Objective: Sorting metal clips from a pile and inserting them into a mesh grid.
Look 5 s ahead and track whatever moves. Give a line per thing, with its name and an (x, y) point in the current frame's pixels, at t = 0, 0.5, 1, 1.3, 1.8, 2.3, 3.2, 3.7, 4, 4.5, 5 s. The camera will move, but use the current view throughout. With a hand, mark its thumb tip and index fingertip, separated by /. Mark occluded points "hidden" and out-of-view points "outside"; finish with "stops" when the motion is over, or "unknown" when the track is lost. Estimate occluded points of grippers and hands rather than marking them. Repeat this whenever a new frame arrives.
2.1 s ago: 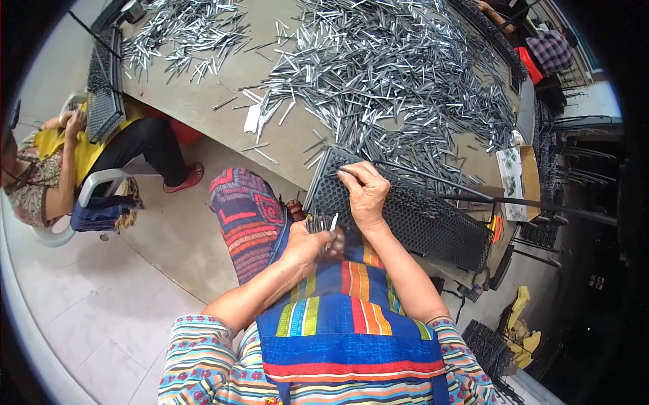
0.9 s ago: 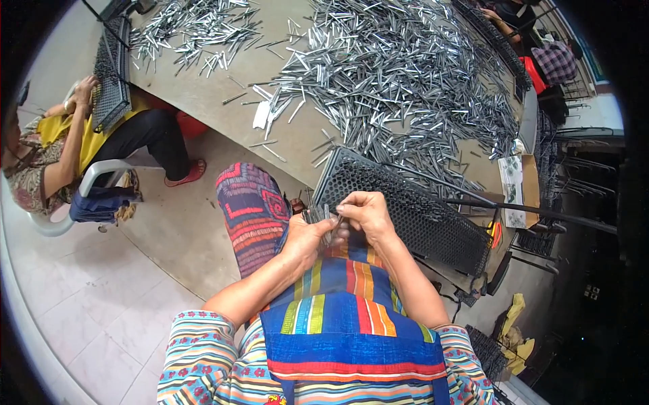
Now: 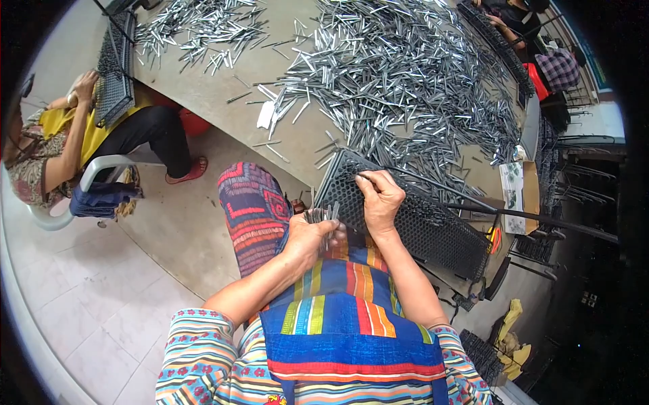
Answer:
bunch of metal clips: (321, 215) (323, 213) (324, 215) (325, 219) (331, 221) (338, 244) (336, 236) (340, 236) (343, 235) (339, 224) (342, 227)
thin metal clip: hidden hidden hidden hidden hidden hidden (344, 216) (346, 221) (377, 193) hidden hidden
left hand: (336, 223)/(337, 219) (338, 221)/(338, 218) (342, 221)/(345, 217) (342, 224)/(345, 221) (345, 227)/(349, 226) (344, 254)/(351, 247) (346, 244)/(350, 240) (351, 245)/(355, 241) (353, 243)/(355, 239) (354, 232)/(356, 226) (357, 235)/(360, 230)
right hand: (360, 178)/(362, 174) (356, 182)/(358, 178) (341, 211)/(342, 212) (344, 215)/(345, 218) (349, 215)/(350, 217) (376, 186)/(377, 182) (367, 188)/(368, 184) (350, 213)/(348, 210) (382, 189)/(385, 187) (373, 197)/(376, 191) (360, 227)/(358, 225)

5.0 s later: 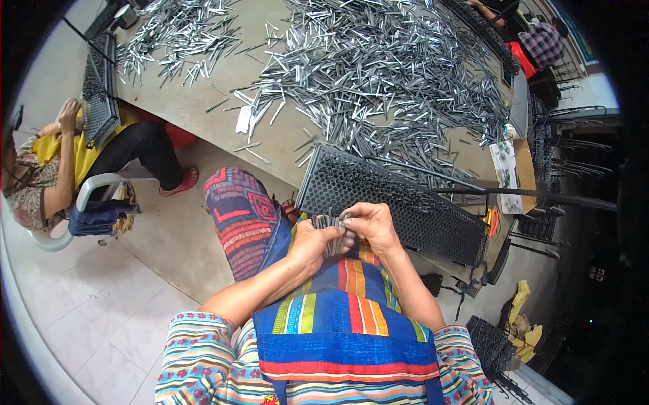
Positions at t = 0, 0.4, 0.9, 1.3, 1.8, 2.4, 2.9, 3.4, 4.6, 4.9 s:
bunch of metal clips: (327, 222) (327, 222) (329, 239) (326, 235) (325, 235) (327, 222) (332, 219) (330, 220) (332, 232) (335, 226)
thin metal clip: hidden (342, 221) (366, 184) (364, 188) (360, 188) hidden hidden hidden hidden hidden
left hand: (343, 229)/(346, 224) (342, 230)/(346, 225) (339, 246)/(341, 241) (338, 245)/(339, 238) (336, 243)/(338, 237) (340, 230)/(341, 224) (348, 225)/(349, 219) (346, 225)/(347, 221) (344, 241)/(346, 234) (350, 234)/(352, 228)
right hand: (345, 221)/(343, 218) (346, 219)/(344, 218) (372, 185)/(373, 181) (373, 190)/(374, 186) (371, 192)/(370, 188) (358, 197)/(358, 192) (359, 207)/(358, 207) (351, 216)/(351, 216) (375, 192)/(378, 186) (354, 224)/(353, 223)

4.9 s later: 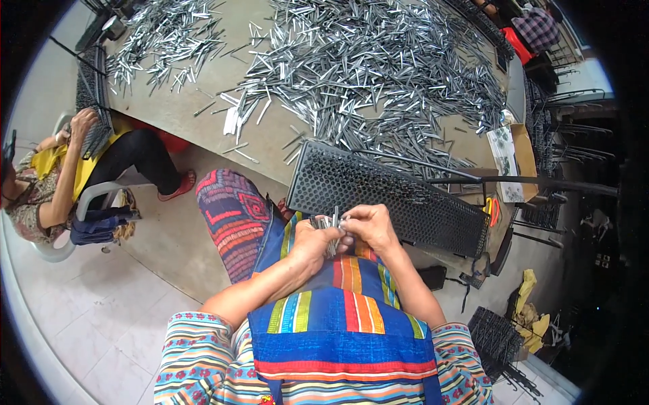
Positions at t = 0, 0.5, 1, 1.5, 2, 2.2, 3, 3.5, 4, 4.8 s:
bunch of metal clips: (326, 223) (330, 235) (333, 230) (336, 238) (329, 231) (329, 230) (337, 221) (344, 236) (342, 244) (337, 236)
thin metal clip: hidden hidden hidden hidden (343, 227) (344, 226) (358, 213) (385, 195) stops
left hand: (342, 229)/(343, 224) (340, 242)/(345, 236) (347, 236)/(349, 232) (345, 247)/(348, 238) (342, 237)/(343, 232) (341, 236)/(343, 233) (351, 229)/(351, 223) (352, 247)/(357, 238) (348, 254)/(353, 250) (350, 244)/(350, 240)
right hand: (345, 220)/(344, 219) (354, 218)/(354, 221) (352, 227)/(352, 227) (383, 184)/(385, 183) (381, 187)/(383, 185) (376, 189)/(379, 186) (371, 203)/(372, 198) (392, 191)/(394, 190) (391, 188)/(395, 188) (383, 192)/(386, 189)

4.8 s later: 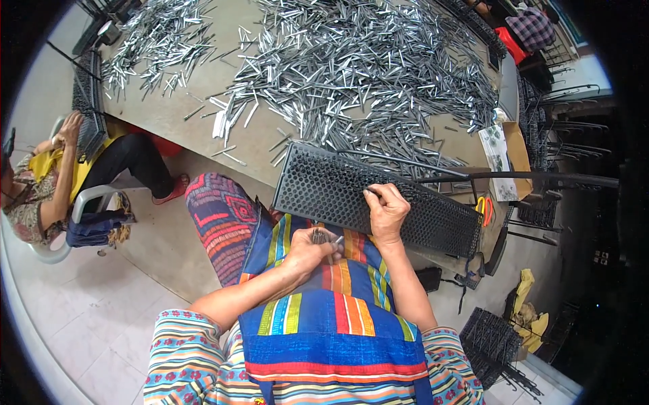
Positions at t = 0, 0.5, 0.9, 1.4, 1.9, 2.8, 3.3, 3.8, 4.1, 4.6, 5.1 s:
bunch of metal clips: (323, 237) (328, 228) (327, 224) (336, 223) (338, 233) (334, 236) (338, 226) (346, 248) (342, 234) (347, 234) (348, 234)
thin metal clip: hidden hidden (342, 225) (349, 226) (380, 203) (375, 194) hidden hidden hidden hidden hidden
left hand: (337, 244)/(337, 241) (342, 235)/(343, 230) (344, 232)/(346, 230) (348, 229)/(351, 233) (346, 243)/(350, 238) (349, 245)/(349, 241) (352, 234)/(354, 229) (350, 258)/(357, 252) (356, 242)/(358, 239) (359, 243)/(363, 242) (360, 243)/(362, 242)
right hand: (369, 192)/(372, 188) (368, 191)/(370, 187) (350, 223)/(350, 222) (354, 222)/(353, 222) (387, 203)/(388, 201) (377, 197)/(379, 193) (357, 224)/(356, 223) (390, 197)/(393, 194) (377, 214)/(380, 207) (362, 234)/(361, 235) (363, 232)/(363, 231)

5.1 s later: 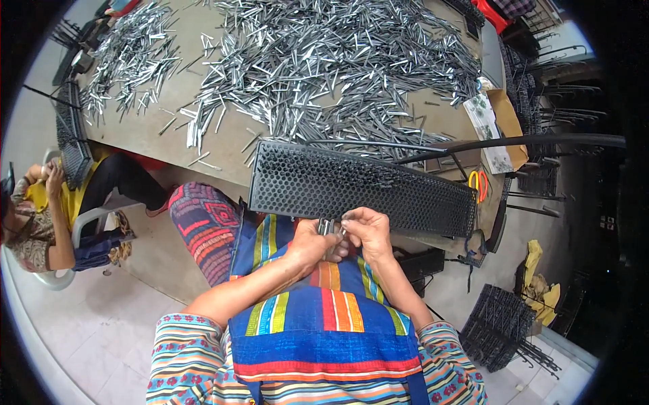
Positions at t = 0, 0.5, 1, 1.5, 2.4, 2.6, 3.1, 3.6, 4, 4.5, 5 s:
bunch of metal clips: (329, 227) (327, 225) (329, 239) (326, 237) (329, 219) (330, 219) (331, 215) (336, 221) (339, 237) (339, 223) (344, 221)
thin metal clip: (343, 227) (354, 216) (374, 187) (373, 187) hidden hidden hidden hidden hidden hidden hidden
thin metal clip: hidden hidden hidden hidden (344, 216) (345, 216) (350, 214) (369, 208) (383, 186) (381, 186) hidden
left hand: (342, 235)/(345, 233) (339, 231)/(342, 229) (338, 254)/(344, 244) (338, 247)/(341, 241) (341, 228)/(341, 219) (340, 227)/(341, 218) (345, 224)/(344, 215) (349, 229)/(349, 224) (349, 250)/(351, 242) (348, 234)/(351, 227) (353, 228)/(354, 223)
right hand: (344, 222)/(344, 221) (366, 207)/(367, 204) (383, 188)/(385, 184) (375, 190)/(377, 186) (372, 188)/(373, 179) (369, 186)/(371, 177) (363, 202)/(362, 198) (382, 200)/(383, 200) (391, 188)/(394, 187) (389, 188)/(391, 185) (381, 193)/(383, 189)

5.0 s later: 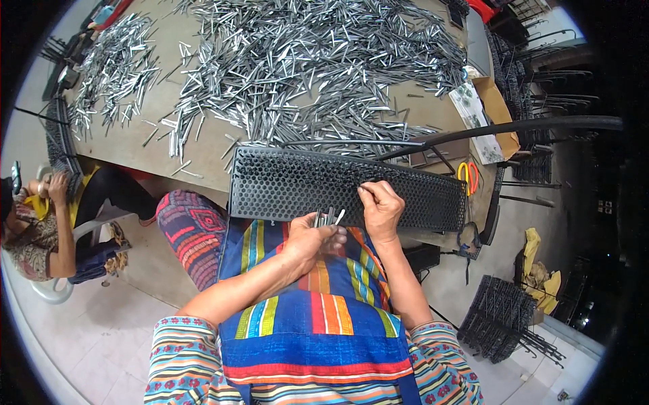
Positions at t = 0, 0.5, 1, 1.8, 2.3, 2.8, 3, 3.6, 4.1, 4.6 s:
bunch of metal clips: (327, 220) (329, 216) (327, 213) (331, 219) (331, 214) (326, 202) (332, 209) (352, 181) (354, 177) (360, 183)
left hand: (336, 227)/(337, 221) (335, 227)/(337, 215) (332, 220)/(334, 214) (334, 226)/(338, 222) (337, 219)/(338, 216) (335, 211)/(332, 208) (338, 213)/(334, 207) (346, 183)/(345, 178) (345, 180)/(346, 176) (350, 185)/(346, 179)
right hand: (364, 190)/(365, 186) (356, 180)/(357, 177) (357, 179)/(359, 177) (363, 189)/(363, 190) (359, 189)/(361, 187) (361, 187)/(359, 183) (363, 191)/(364, 186) stops

